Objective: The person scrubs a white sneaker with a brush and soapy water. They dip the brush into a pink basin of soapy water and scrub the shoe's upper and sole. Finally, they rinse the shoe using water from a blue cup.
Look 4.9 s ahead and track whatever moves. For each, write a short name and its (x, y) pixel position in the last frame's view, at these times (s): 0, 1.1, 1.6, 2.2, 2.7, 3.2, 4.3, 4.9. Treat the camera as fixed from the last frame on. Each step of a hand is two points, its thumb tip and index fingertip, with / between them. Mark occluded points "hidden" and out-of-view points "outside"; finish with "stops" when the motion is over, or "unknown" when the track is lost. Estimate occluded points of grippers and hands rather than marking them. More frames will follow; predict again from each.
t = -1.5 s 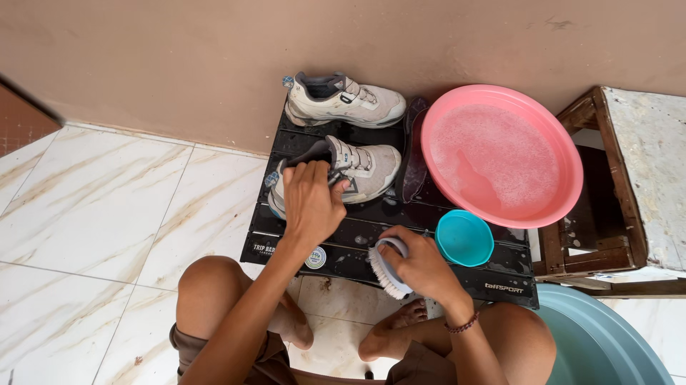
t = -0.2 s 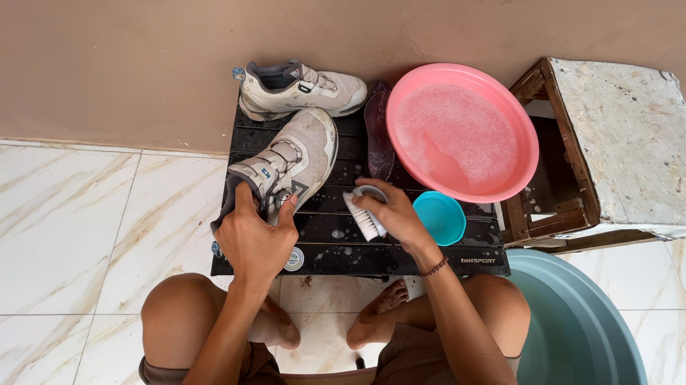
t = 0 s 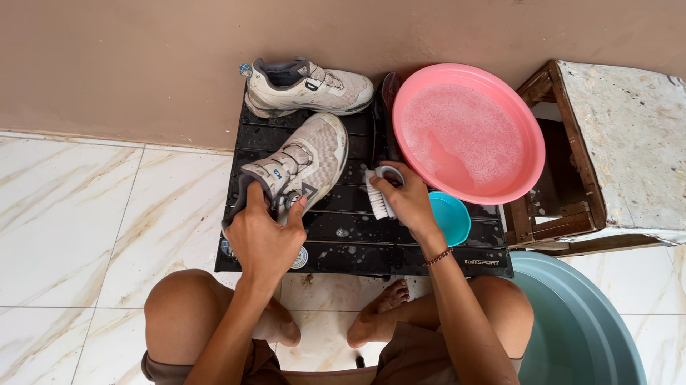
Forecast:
white sneaker with dial lacing: (292, 176) (340, 212) (329, 221) stops
white scrub brush with handle: (383, 190) (458, 150) (388, 191) (380, 201) (398, 186) (393, 193) (384, 183) (396, 189)
left hand: (301, 203)/(271, 194) (336, 213)/(310, 197) (329, 189)/(305, 188) (327, 190)/(305, 186) (330, 191)/(309, 187) stops
right hand: (372, 178)/(380, 165) (451, 140)/(468, 129) (371, 194)/(393, 166) (366, 201)/(382, 180) (382, 183)/(400, 163) (377, 190)/(393, 164) (373, 177)/(384, 156) (386, 185)/(397, 163)

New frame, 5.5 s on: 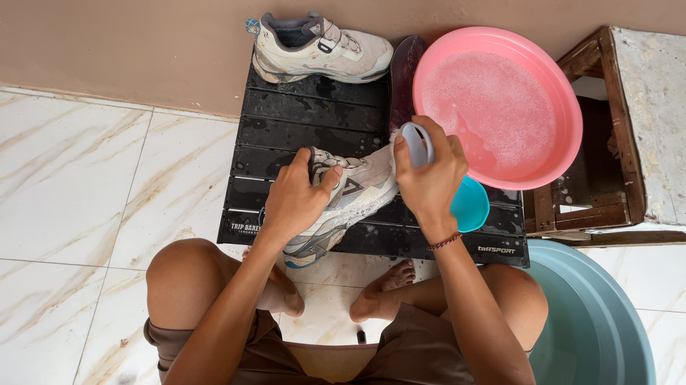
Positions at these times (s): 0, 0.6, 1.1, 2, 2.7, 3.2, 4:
white scrub brush with handle: (412, 148) (404, 160) (409, 155) (358, 214) (404, 175) (394, 189) (402, 172)
right hand: (400, 139)/(414, 116) (391, 153)/(407, 130) (397, 146)/(411, 127) (341, 210)/(349, 191) (390, 163)/(405, 147) (380, 181)/(396, 166) (397, 166)/(422, 145)

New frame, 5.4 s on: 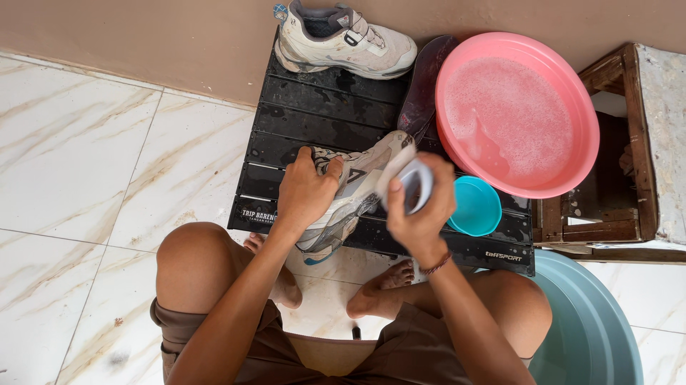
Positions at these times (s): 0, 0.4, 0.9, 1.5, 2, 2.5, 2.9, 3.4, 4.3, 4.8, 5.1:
white scrub brush with handle: (407, 183) (420, 172) (394, 189) (403, 178) (380, 198) (379, 192) (434, 141) (402, 174) (348, 221) (356, 223) (397, 196)
left hand: (340, 160)/(319, 157) (341, 161)/(320, 158) (342, 163)/(321, 157) (344, 164)/(322, 156) (342, 165)/(322, 159) (343, 167)/(322, 158) (347, 168)/(326, 160) (345, 163)/(330, 166) (345, 164)/(330, 169) (341, 162)/(327, 168) (334, 145)/(323, 151)
right hand: (395, 182)/(422, 159) (408, 164)/(436, 144) (376, 185)/(398, 163) (382, 173)/(403, 148) (360, 197)/(372, 169) (357, 193)/(370, 158) (419, 132)/(441, 108) (387, 168)/(411, 141) (329, 223)/(343, 191) (331, 233)/(343, 193) (374, 211)/(391, 166)

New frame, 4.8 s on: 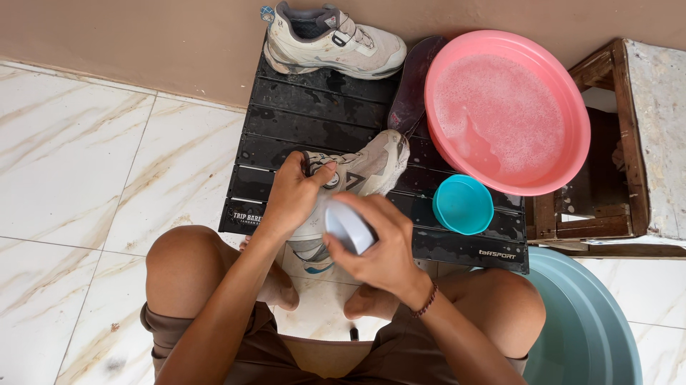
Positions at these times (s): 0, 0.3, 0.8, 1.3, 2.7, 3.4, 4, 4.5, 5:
white sneaker with dial lacing: (343, 189) (338, 180) (347, 162) (345, 160) (355, 164) (353, 164) stops
white scrub brush with handle: (347, 226) (388, 197) (393, 183) (373, 218) (404, 158) (400, 158) (383, 180) (375, 219) (381, 166)
left hand: (334, 164)/(320, 170) (324, 147)/(315, 153) (347, 170)/(315, 162) (345, 169)/(317, 159) (350, 171)/(322, 150) (348, 172)/(318, 151) (342, 171)/(315, 150) (340, 173)/(310, 152) (333, 162)/(310, 152)
right hand: (322, 236)/(333, 195) (366, 213)/(382, 168) (383, 185)/(404, 152) (357, 223)/(360, 193) (395, 147)/(413, 134) (390, 151)/(409, 138) (367, 177)/(385, 158) (358, 223)/(365, 201) (367, 173)/(373, 144)

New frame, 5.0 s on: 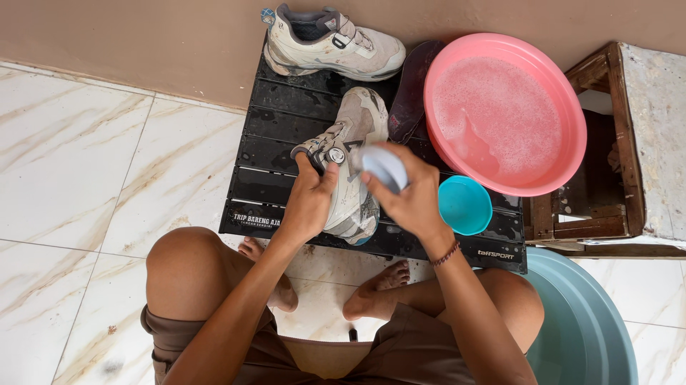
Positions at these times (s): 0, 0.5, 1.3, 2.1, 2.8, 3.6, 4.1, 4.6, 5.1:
white scrub brush with handle: (379, 168) (378, 159) (376, 174) (380, 231) (369, 227) (379, 192) (372, 230) (380, 186) (390, 179)
left hand: (331, 164)/(308, 154) (326, 148)/(311, 148) (327, 147)/(316, 149) (332, 150)/(315, 150) (328, 149)/(310, 151) (332, 152)/(312, 153) (330, 153)/(313, 154) (329, 152)/(309, 153) (335, 157)/(315, 154)
right hand: (366, 175)/(372, 146) (360, 164)/(370, 143) (356, 180)/(367, 161) (368, 245)/(359, 233) (355, 242)/(350, 225) (356, 205)/(360, 185) (351, 243)/(352, 230) (355, 194)/(368, 182) (373, 188)/(378, 175)

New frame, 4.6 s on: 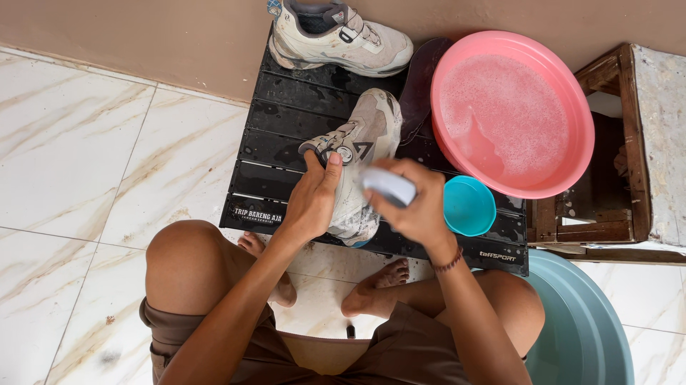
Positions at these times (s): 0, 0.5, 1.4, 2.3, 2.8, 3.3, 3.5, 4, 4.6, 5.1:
white sneaker with dial lacing: (354, 165) (358, 166) (358, 164) (343, 184) (337, 182) (336, 180) (342, 180) (337, 180) (329, 179) (323, 184)
white scrub brush with handle: (387, 186) (398, 179) (366, 242) (413, 168) (394, 177) (393, 171) (423, 156) (426, 158) (422, 168) (412, 176)
left hand: (336, 150)/(315, 150) (343, 155)/(321, 151) (343, 149)/(318, 146) (336, 177)/(320, 142) (326, 183)/(313, 156) (335, 187)/(313, 145) (337, 192)/(319, 146) (330, 193)/(320, 144) (321, 183)/(311, 136) (315, 188)/(308, 135)
right hand: (361, 193)/(375, 181) (380, 188)/(386, 175) (349, 253)/(350, 243) (396, 165)/(415, 144) (377, 175)/(395, 155) (375, 168)/(392, 156) (411, 150)/(428, 145) (415, 150)/(433, 148) (413, 157)/(424, 156) (400, 168)/(417, 165)

